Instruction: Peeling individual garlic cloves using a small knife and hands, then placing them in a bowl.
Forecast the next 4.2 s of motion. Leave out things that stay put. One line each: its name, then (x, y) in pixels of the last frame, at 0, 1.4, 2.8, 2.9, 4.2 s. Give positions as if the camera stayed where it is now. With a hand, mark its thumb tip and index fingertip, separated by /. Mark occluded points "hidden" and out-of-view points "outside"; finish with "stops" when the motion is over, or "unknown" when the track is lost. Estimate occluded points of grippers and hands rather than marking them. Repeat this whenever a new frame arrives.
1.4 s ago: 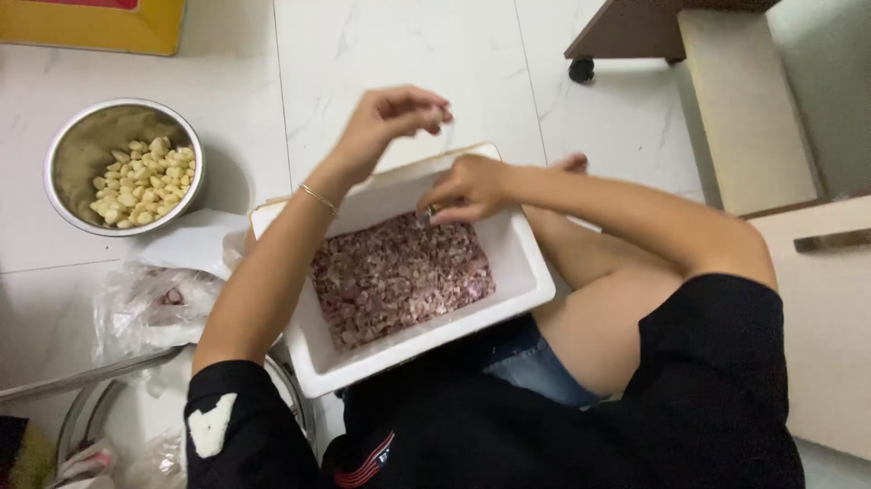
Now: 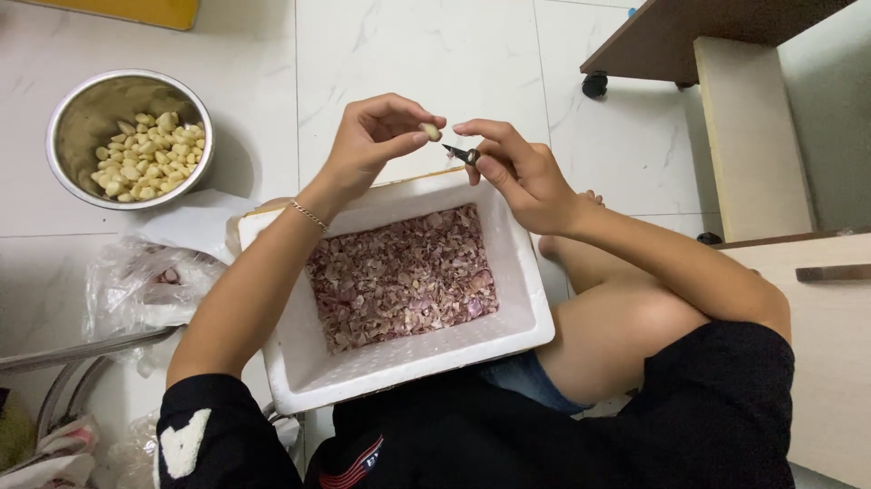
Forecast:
garlic clove: (430, 132) (442, 127) (446, 116) stops
small knife: (465, 156) (472, 138) (476, 131) stops
left hand: (432, 140)/(433, 118) (441, 135)/(438, 100) (444, 121)/(443, 106) stops
right hand: (483, 158)/(460, 128) (485, 140)/(459, 125) (485, 130)/(461, 111) (485, 130)/(461, 111) (485, 122)/(459, 111)

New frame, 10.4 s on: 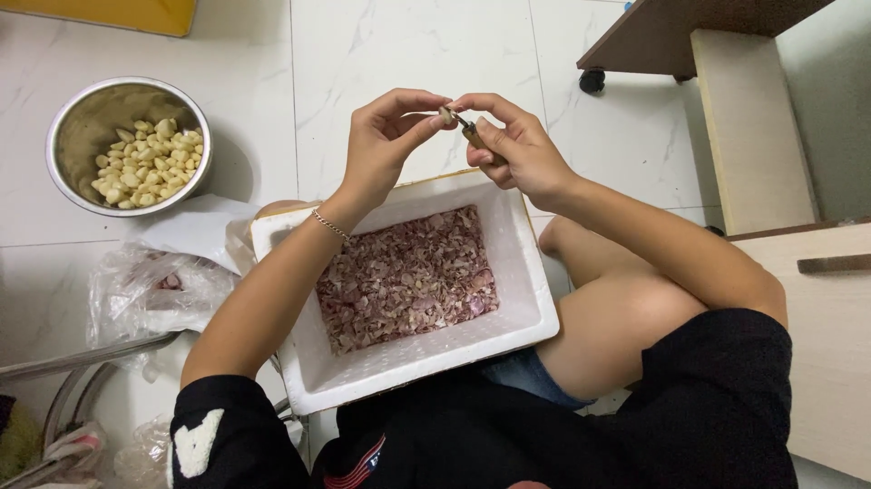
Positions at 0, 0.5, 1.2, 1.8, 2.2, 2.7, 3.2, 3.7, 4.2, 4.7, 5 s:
garlic clove: (448, 117) (444, 115) (427, 109) (435, 117) (433, 118) (444, 118) stops
small knife: (470, 130) (467, 132) (460, 248) (452, 247) (446, 241) (454, 201) (465, 184) (462, 194) (465, 186) (476, 180) (502, 194)
left hand: (445, 122)/(443, 106) (445, 124)/(438, 107) (427, 116)/(430, 97) (439, 131)/(436, 103) (437, 130)/(435, 106) (446, 127)/(445, 109) (446, 127)/(446, 111) (444, 126)/(445, 108) (446, 127)/(446, 111) stops
right hand: (475, 116)/(453, 111) (473, 120)/(450, 113) (468, 248)/(469, 247) (456, 234)/(448, 234) (458, 239)/(449, 227) (468, 203)/(482, 198) (470, 182)/(500, 181) (472, 190)/(470, 179) (464, 183)/(487, 175) (475, 175)/(508, 171) (508, 203)/(534, 181)

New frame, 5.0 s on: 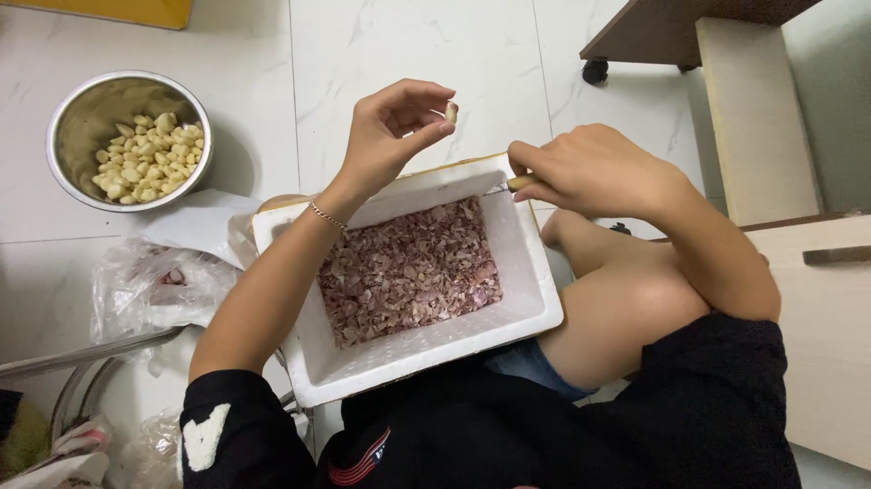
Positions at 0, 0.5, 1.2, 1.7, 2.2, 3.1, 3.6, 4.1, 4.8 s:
small knife: (508, 186) (486, 126) (479, 119) (478, 123) (476, 122) (473, 121) (480, 119) (478, 121) (468, 119)
right hand: (513, 195)/(540, 172) (501, 128)/(477, 103) (493, 124)/(466, 102) (482, 134)/(493, 109) (492, 129)/(462, 110) (495, 123)/(459, 109) (488, 121)/(461, 108) (486, 126)/(463, 97) (480, 124)/(451, 106)

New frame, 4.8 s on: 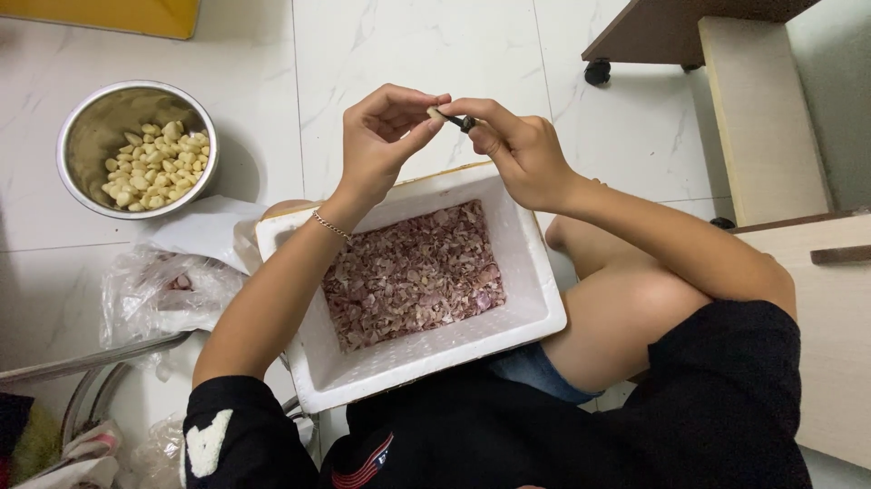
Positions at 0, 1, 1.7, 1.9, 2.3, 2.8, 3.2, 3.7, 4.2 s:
right hand: (478, 128)/(448, 111) (481, 127)/(452, 108) (480, 125)/(451, 112) (479, 125)/(450, 110) (478, 122)/(450, 109) (481, 115)/(456, 101) (482, 119)/(457, 102) (485, 114)/(456, 99) (484, 111)/(454, 93)

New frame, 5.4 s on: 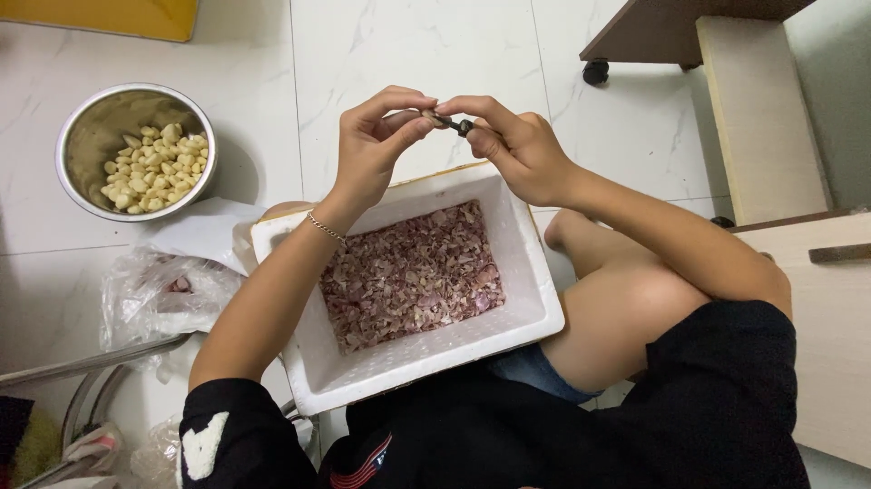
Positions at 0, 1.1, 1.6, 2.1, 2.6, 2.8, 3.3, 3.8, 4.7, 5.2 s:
left hand: (432, 122)/(433, 104) (431, 123)/(430, 100) (431, 127)/(427, 105) (430, 121)/(429, 99) (427, 113)/(427, 86) (427, 114)/(427, 90) (433, 118)/(426, 100) (432, 116)/(420, 97) (432, 115)/(423, 93) (434, 117)/(427, 91)
right hand: (473, 133)/(446, 111) (473, 124)/(446, 106) (468, 133)/(442, 111) (467, 127)/(442, 107) (468, 122)/(442, 102) (471, 119)/(444, 100) (473, 119)/(446, 99) (463, 127)/(443, 92) (466, 116)/(439, 101) (466, 119)/(438, 104)

